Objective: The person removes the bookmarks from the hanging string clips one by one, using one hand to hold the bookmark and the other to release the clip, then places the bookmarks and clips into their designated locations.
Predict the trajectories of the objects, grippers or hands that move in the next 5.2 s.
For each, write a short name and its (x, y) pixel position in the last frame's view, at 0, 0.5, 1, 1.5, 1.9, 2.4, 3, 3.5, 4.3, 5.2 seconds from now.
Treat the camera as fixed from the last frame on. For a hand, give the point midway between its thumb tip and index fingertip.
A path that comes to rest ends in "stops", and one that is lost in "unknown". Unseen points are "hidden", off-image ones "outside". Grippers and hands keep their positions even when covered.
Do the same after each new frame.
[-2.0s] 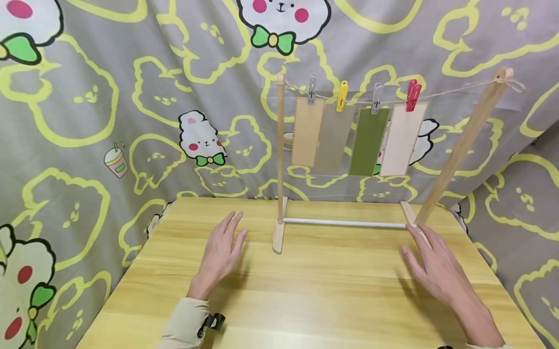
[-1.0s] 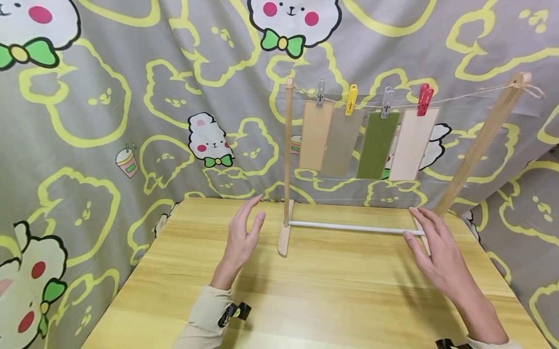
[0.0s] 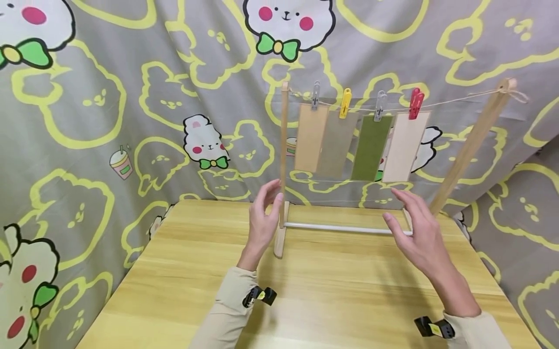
left hand: (281, 189) (288, 181) (292, 174) (297, 165) (298, 162) (302, 161) (302, 167) (300, 168) (295, 168) (295, 169)
right hand: (391, 203) (380, 197) (368, 187) (360, 180) (356, 172) (350, 160) (338, 130) (333, 105) (319, 80) (313, 83)

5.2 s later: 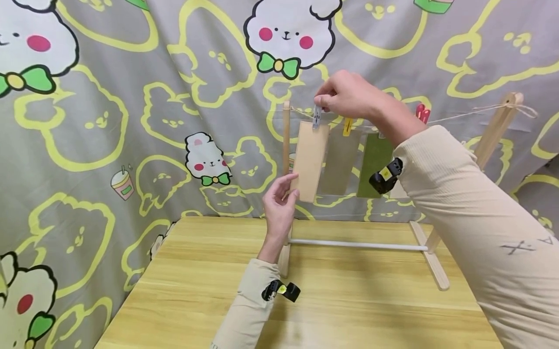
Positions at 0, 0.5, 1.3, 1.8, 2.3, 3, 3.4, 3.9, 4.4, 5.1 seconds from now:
tan bookmark: (310, 162) (310, 161) (305, 167) (296, 175) (289, 176) (283, 178) (278, 187) (271, 195) (256, 201) (251, 205)
gray clothespin: (317, 115) (317, 115) (320, 99) (323, 95) (328, 115) (338, 149) (342, 168) (347, 183) (357, 196) (354, 211)
left hand: (298, 184) (298, 184) (292, 188) (283, 196) (278, 196) (272, 199) (267, 207) (260, 216) (247, 222) (240, 226)
right hand: (315, 99) (314, 101) (323, 80) (327, 77) (336, 102) (348, 139) (353, 160) (358, 178) (368, 191) (365, 207)

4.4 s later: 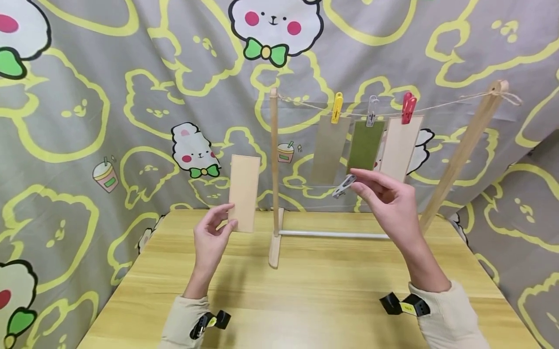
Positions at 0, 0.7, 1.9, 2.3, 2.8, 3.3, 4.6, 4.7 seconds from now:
tan bookmark: (244, 193) (238, 198) (254, 212) (251, 216) (251, 220) (248, 225) (251, 240) (251, 241)
gray clothespin: (344, 186) (342, 202) (336, 221) (336, 222) (332, 226) (323, 230) (306, 237) (305, 237)
left hand: (234, 215) (227, 219) (244, 230) (242, 234) (243, 238) (241, 242) (244, 253) (244, 254)
right hand: (356, 181) (353, 198) (347, 216) (346, 217) (342, 220) (333, 223) (308, 228) (307, 229)

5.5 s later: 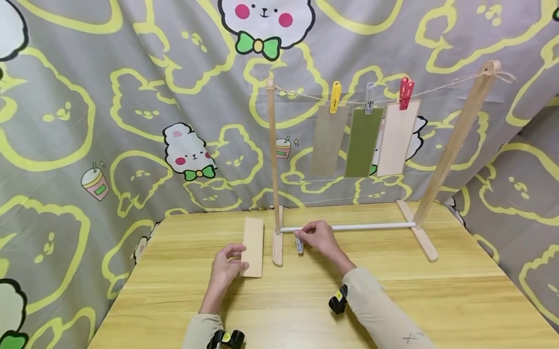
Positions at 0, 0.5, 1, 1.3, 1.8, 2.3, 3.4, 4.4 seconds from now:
tan bookmark: (252, 247) (250, 255) (252, 258) (249, 258) (257, 253) stops
left hand: (246, 261) (250, 265) (250, 266) (250, 266) (250, 261) (250, 256) (254, 244) (270, 233)
right hand: (298, 236) (297, 241) (297, 243) (296, 244) (298, 242) (305, 234) (316, 227) (355, 212)

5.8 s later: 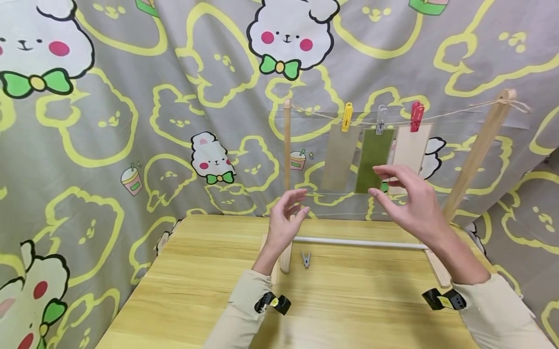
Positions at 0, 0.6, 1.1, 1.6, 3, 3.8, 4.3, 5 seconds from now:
left hand: (308, 200) (314, 189) (316, 184) (323, 182) (332, 185) (326, 185) stops
right hand: (376, 182) (376, 166) (374, 149) (373, 133) (349, 109) (349, 105) stops

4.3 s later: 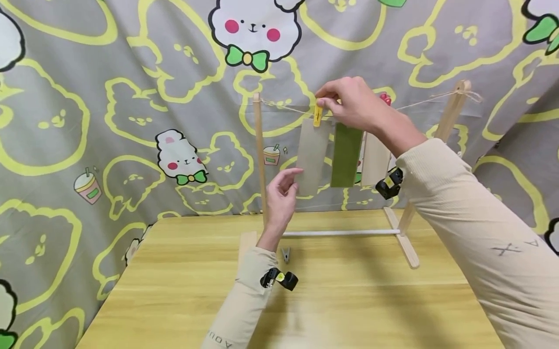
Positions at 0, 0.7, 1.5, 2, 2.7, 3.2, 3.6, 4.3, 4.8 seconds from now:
gray-beige bookmark: (312, 158) (310, 158) (302, 162) (301, 168) (298, 175) (297, 183) (288, 185) (274, 189) (264, 194)
yellow clothespin: (318, 112) (318, 110) (324, 91) (333, 91) (347, 102) (349, 124) (348, 137) (351, 161) (353, 178)
left hand: (300, 178) (298, 177) (291, 182) (288, 187) (288, 196) (286, 204) (279, 206) (268, 212) (258, 217)
right hand: (319, 99) (319, 97) (329, 79) (339, 78) (356, 94) (357, 113) (359, 128) (364, 155) (366, 175)

